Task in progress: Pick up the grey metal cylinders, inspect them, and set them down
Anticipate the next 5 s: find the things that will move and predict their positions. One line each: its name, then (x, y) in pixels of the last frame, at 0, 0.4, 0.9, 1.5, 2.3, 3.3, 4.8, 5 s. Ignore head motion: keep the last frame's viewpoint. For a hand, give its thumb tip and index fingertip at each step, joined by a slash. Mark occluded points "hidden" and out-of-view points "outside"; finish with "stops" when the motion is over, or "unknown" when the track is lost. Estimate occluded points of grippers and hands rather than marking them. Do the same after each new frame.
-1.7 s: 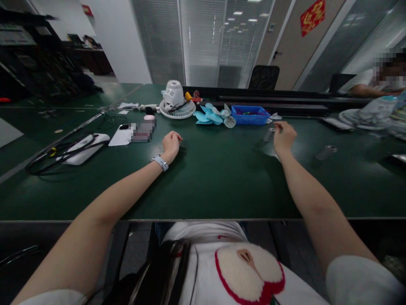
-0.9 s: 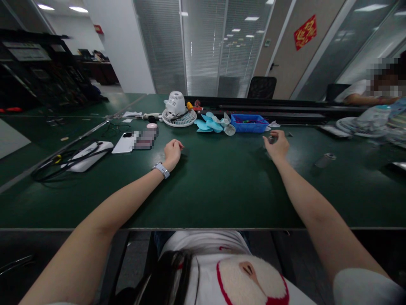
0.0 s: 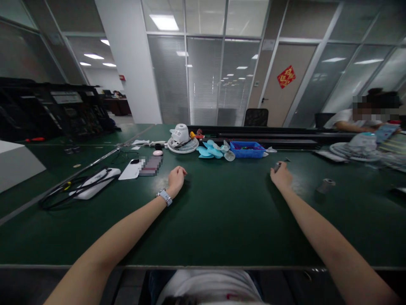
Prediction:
grey metal cylinder: (277, 168) (221, 169) (211, 176) (214, 174) (281, 170) stops
left hand: (181, 171)/(186, 174) (202, 171)/(203, 169) (210, 168)/(211, 165) (203, 178)/(201, 169) (181, 164)/(183, 168) (183, 165)/(185, 170) stops
right hand: (273, 169)/(280, 164) (216, 174)/(220, 163) (204, 184)/(208, 170) (210, 179)/(212, 170) (236, 175)/(235, 165) (287, 163)/(285, 160) (279, 165)/(284, 162) (276, 169)/(286, 167)

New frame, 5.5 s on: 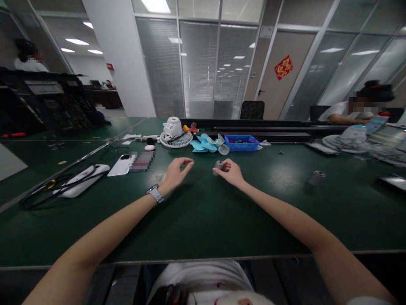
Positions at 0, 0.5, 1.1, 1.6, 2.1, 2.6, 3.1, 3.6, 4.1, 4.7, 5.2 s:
grey metal cylinder: (218, 167) (205, 175) (222, 166) (280, 161) (279, 163) (279, 163) (279, 163) (279, 163) (280, 161) (278, 158) (207, 174)
left hand: (192, 163)/(193, 161) (206, 170)/(208, 168) (196, 178)/(194, 168) (172, 157)/(172, 161) (172, 158)/(173, 162) (174, 159)/(174, 162) (173, 159)/(173, 162) (174, 159)/(173, 162) (174, 159)/(174, 163) (173, 161)/(169, 160) (202, 171)/(204, 164)
right hand: (215, 169)/(221, 166) (201, 184)/(205, 177) (218, 168)/(224, 165) (275, 162)/(285, 162) (191, 183)/(184, 179) (268, 152)/(264, 147) (284, 155)/(281, 152) (280, 157)/(282, 154) (275, 163)/(289, 155) (270, 158)/(277, 157) (204, 180)/(205, 172)

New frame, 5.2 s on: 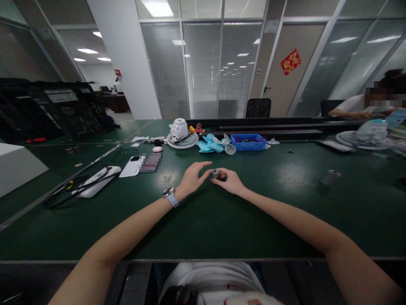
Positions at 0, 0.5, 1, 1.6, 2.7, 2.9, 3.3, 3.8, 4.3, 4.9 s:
grey metal cylinder: (214, 175) (214, 175) (224, 170) hidden (288, 164) stops
small dark metal insert: hidden hidden (203, 179) (199, 176) (191, 177) (192, 176) hidden hidden hidden hidden
left hand: (209, 172)/(211, 165) (216, 167)/(220, 165) (203, 179)/(201, 168) (196, 171)/(190, 161) (186, 165)/(179, 163) stops
right hand: (212, 181)/(212, 173) (211, 182)/(213, 174) (222, 175)/(223, 167) unknown

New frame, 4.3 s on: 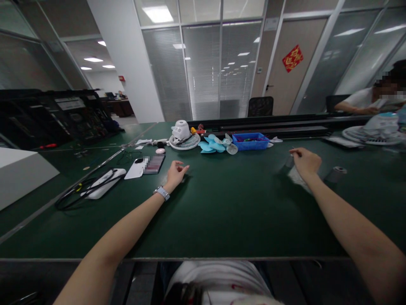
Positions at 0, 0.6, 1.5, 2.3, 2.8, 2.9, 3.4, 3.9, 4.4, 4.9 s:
grey metal cylinder: (290, 163) (290, 163) (297, 159) (216, 171) (214, 171) (218, 168) (293, 160) stops
small dark metal insert: hidden hidden hidden hidden (207, 176) (205, 179) (203, 176) (197, 179) hidden hidden
left hand: (188, 167)/(182, 164) (189, 167)/(182, 164) (185, 166)/(182, 165) (217, 168)/(218, 166) (206, 178)/(204, 166) (205, 178)/(204, 165) (182, 163)/(181, 165) stops

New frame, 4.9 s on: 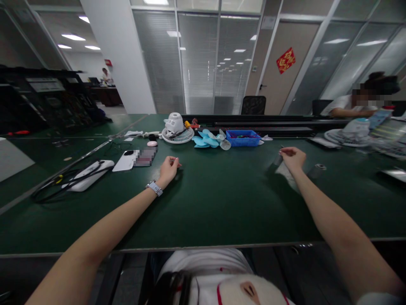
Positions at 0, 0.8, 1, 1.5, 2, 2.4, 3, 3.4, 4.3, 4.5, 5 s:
grey metal cylinder: (278, 158) (281, 157) (281, 157) (280, 156) (204, 163) (206, 165) (218, 156) (281, 156) (278, 159) stops
small dark metal insert: hidden hidden hidden hidden hidden hidden (197, 173) (196, 170) (203, 164) hidden hidden
left hand: (178, 159)/(177, 161) (179, 159)/(177, 160) (177, 159)/(175, 159) (174, 157)/(169, 156) (197, 162)/(196, 157) (205, 161)/(202, 148) (197, 171)/(195, 158) (172, 152)/(172, 153) (172, 153)/(173, 156) stops
right hand: (280, 152)/(281, 150) (273, 158)/(283, 153) (273, 158)/(282, 156) (274, 156)/(283, 156) (200, 169)/(202, 162) (199, 169)/(203, 164) (215, 159)/(219, 154) (275, 156)/(284, 156) (210, 165)/(204, 164) (266, 147)/(261, 144) (284, 152)/(281, 149)

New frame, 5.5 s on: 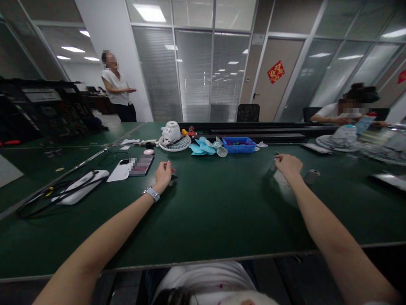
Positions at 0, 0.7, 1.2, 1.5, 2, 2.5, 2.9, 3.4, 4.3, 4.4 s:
grey metal cylinder: (273, 166) (276, 163) (203, 174) (204, 175) (202, 175) (262, 159) (281, 164) stops
left hand: (170, 162)/(171, 166) (170, 162)/(170, 165) (201, 171)/(203, 166) (204, 170)/(205, 168) (192, 177)/(188, 167) (187, 167)/(184, 165) (180, 163)/(180, 167) stops
right hand: (279, 159)/(277, 158) (269, 165)/(277, 165) (197, 180)/(200, 174) (198, 180)/(200, 176) (197, 181)/(200, 173) (256, 162)/(260, 159) (275, 164)/(290, 158) (190, 182)/(186, 177) (284, 159)/(284, 160) (283, 159)/(283, 160)

